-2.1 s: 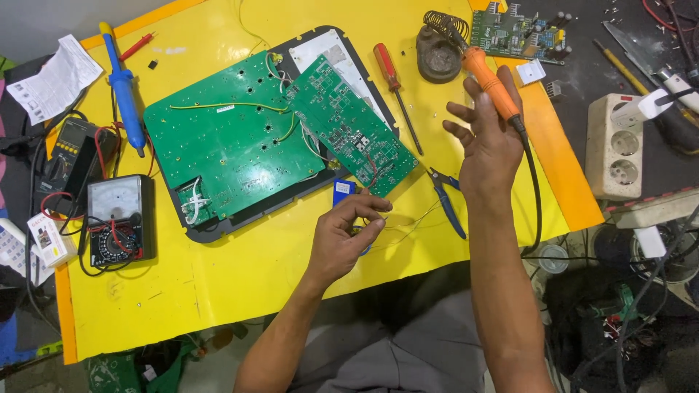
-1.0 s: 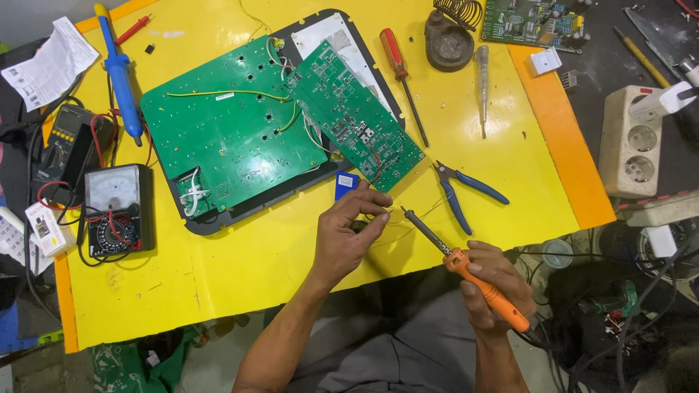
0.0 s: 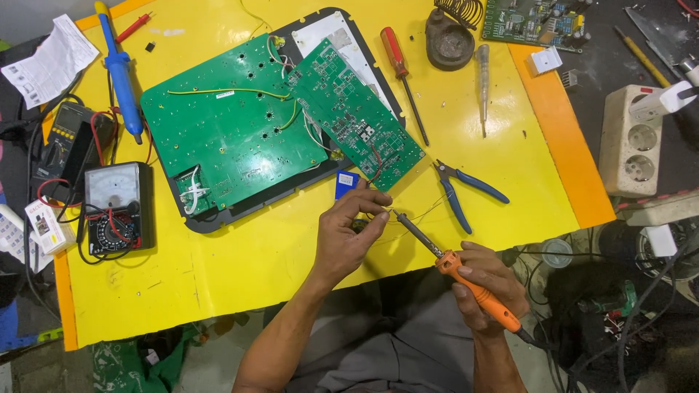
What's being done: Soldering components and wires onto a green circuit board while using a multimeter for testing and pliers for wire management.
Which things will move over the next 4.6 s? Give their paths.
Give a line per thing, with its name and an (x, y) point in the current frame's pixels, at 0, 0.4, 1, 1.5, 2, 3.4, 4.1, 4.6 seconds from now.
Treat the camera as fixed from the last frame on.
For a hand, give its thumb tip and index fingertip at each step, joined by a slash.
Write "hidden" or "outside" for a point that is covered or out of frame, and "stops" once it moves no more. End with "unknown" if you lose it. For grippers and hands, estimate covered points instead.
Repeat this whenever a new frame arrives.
orange soldering iron: (469, 281) (468, 279) (466, 278) (470, 278) (469, 280) (489, 261) (469, 182) (505, 166)
left hand: (388, 214)/(387, 215) (387, 214)/(386, 215) (388, 215)/(387, 216) (388, 215)/(387, 216) (389, 214)/(388, 213) (386, 211)/(387, 210) (371, 135)/(376, 130) (379, 139)/(379, 136)
right hand: (461, 285)/(466, 271) (460, 284)/(465, 270) (459, 284)/(464, 269) (463, 284)/(470, 268) (463, 286)/(469, 268) (487, 268)/(489, 248) (455, 197)/(454, 173) (483, 175)/(496, 149)

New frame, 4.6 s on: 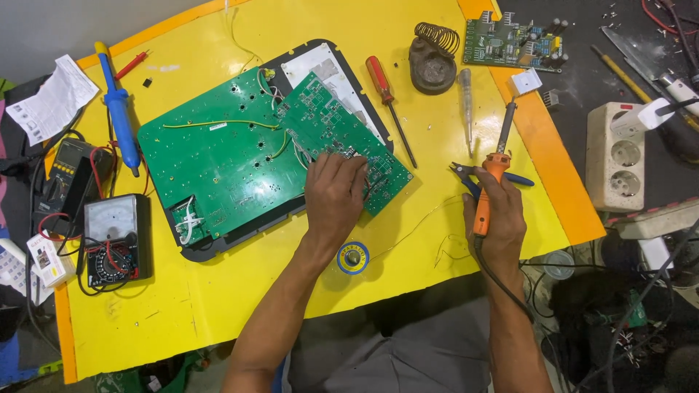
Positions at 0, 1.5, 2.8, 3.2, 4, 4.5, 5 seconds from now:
orange soldering iron: (489, 186) (468, 190) (419, 222) (419, 221) (494, 111) (469, 86) (469, 86)
left hand: (364, 164)/(365, 161) (327, 178)/(329, 175) (332, 183)/(331, 183) (333, 183)/(331, 182) (336, 180)/(333, 184) (330, 184)/(332, 182) (326, 179)/(329, 175)
right hand: (469, 194)/(479, 170) (457, 191)/(467, 172) (400, 216)/(404, 209) (403, 214)/(405, 209) (479, 102)/(491, 89) (441, 112)/(459, 97) (403, 179)/(409, 161)

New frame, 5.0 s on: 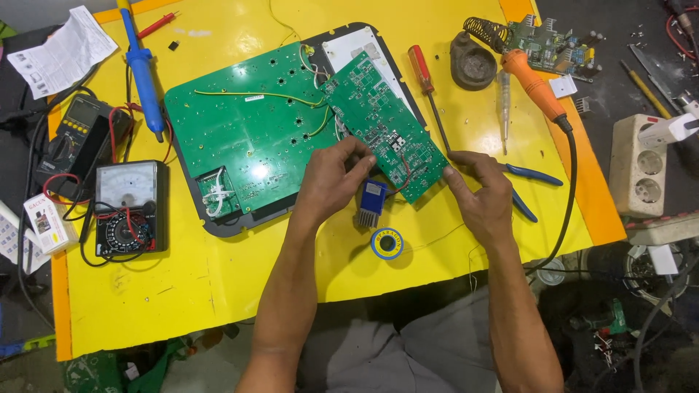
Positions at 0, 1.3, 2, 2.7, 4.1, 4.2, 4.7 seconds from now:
narrow green circuit board: (384, 128) (386, 130) (375, 114) (370, 99) (367, 97) stops
small blue module with wires: (372, 200) (372, 200) (385, 192) (411, 183) (411, 146) stops
left hand: (369, 162)/(372, 159) (344, 135)/(341, 127) (339, 128)/(340, 117) (329, 101)/(305, 72) (292, 100)/(298, 87) (290, 105)/(296, 92) (291, 108)/(297, 96)
right hand: (446, 169)/(452, 153) (409, 112)/(405, 107) (377, 157)/(413, 77) (385, 144)/(397, 65) (440, 82)/(427, 76) (439, 81)/(427, 75) (450, 77)/(433, 82)

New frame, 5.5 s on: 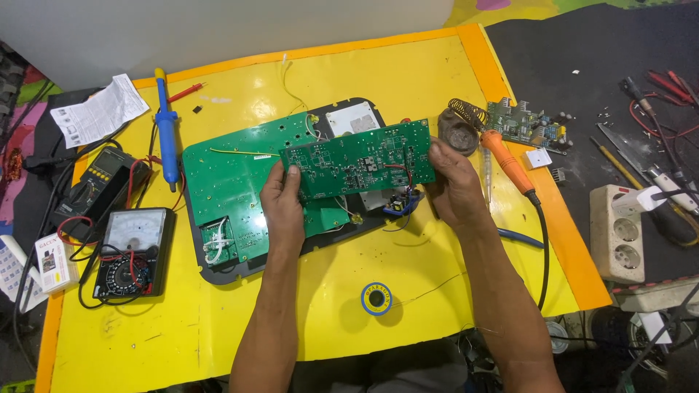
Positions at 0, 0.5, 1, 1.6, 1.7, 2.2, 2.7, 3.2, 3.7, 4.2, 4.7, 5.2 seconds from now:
narrow green circuit board: (358, 162) (350, 198) (344, 212) (364, 171) (364, 169) (365, 166) (363, 167) (367, 168) (375, 169) stops
small blue module with wires: (401, 204) (389, 238) (362, 265) (404, 210) (405, 210) (405, 209) (404, 210) (405, 210) (408, 211) (408, 218) stops
left hand: (294, 166)/(299, 153) (263, 171)/(291, 156) (277, 165)/(286, 152) (290, 168)/(274, 143) (289, 167)/(274, 143) (295, 166)/(276, 143) (297, 167)/(277, 145) (300, 167)/(282, 143) (311, 176)/(293, 151) (185, 182)/(169, 177) (208, 182)/(173, 184) (197, 181)/(166, 185)
right hand: (434, 147)/(418, 131) (414, 231)/(400, 185) (403, 255)/(388, 209) (443, 152)/(422, 133) (440, 146)/(420, 134) (432, 136)/(412, 136) (432, 137)/(416, 139) (424, 142)/(412, 143) (403, 153)/(403, 154) (403, 156)/(417, 163) (413, 160)/(425, 146) (420, 154)/(429, 134)

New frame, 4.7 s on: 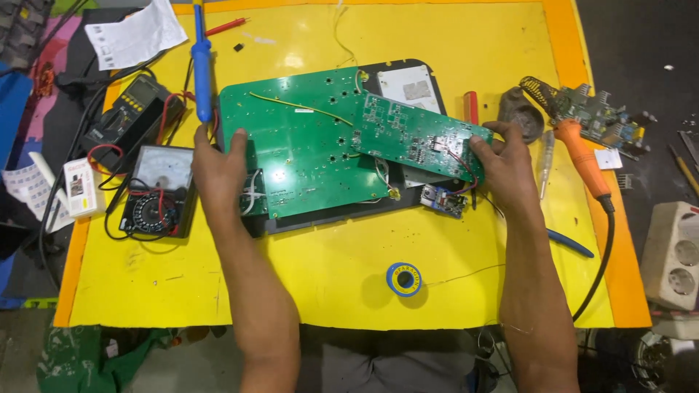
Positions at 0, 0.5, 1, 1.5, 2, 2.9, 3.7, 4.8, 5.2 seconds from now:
narrow green circuit board: (421, 138) (424, 138) (427, 140) (429, 139) (436, 141) (424, 142) (438, 137) stops
small blue module with wires: (443, 201) (445, 201) (454, 199) (458, 196) (464, 193) (463, 201) (461, 208) (460, 202) (462, 181)
red-handled screwdriver: (472, 110) (472, 110) (472, 110) (472, 110) (472, 110) (472, 110) (459, 111) (509, 168) (509, 168)
left hand: (243, 129)/(205, 125) (232, 126)/(199, 125) (244, 138)/(214, 140) (325, 130)/(306, 110) (347, 136)/(347, 125) (348, 139)/(348, 122) (353, 236)/(345, 200) (349, 230)/(342, 201) (355, 222)/(346, 195)
right hand: (471, 139)/(485, 125) (481, 133)/(495, 112) (490, 125)/(507, 105) (494, 122)/(516, 99) (499, 139)/(512, 106) (477, 142)/(480, 120) (498, 173)/(505, 156) (443, 219)/(476, 196) (450, 187)/(474, 171)

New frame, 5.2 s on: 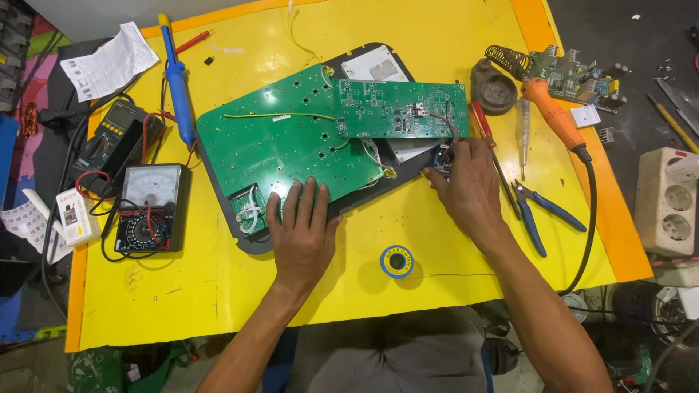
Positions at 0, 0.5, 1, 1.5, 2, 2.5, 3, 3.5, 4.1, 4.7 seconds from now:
narrow green circuit board: (402, 110) (400, 89) (399, 89) (377, 76) (346, 46) (339, 47) stops
large green circuit board on black panel: (296, 146) (303, 140) (306, 141) (309, 150) (329, 149) (329, 150) (335, 154) (332, 162) (335, 154) (332, 155)
small blue module with wires: (442, 160) (434, 141) (435, 139) (426, 110) (399, 61) (391, 57) (391, 58) (395, 65) (390, 59) (390, 59)
left hand: (341, 216)/(328, 190) (363, 202)/(348, 177) (234, 107)/(224, 108) (232, 140)/(214, 145) (255, 165)/(239, 174) (271, 171)/(243, 148) (292, 164)/(258, 157) (298, 157)/(264, 127) (318, 165)/(289, 132) (286, 152)/(277, 143)
right hand: (430, 168)/(452, 149) (420, 143)/(445, 132) (398, 178)/(407, 179) (396, 157)/(404, 156) (401, 116)/(408, 103) (391, 115)/(402, 107) (381, 133)/(404, 105) (377, 133)/(400, 118) (382, 123)/(398, 106) (357, 166)/(365, 124)

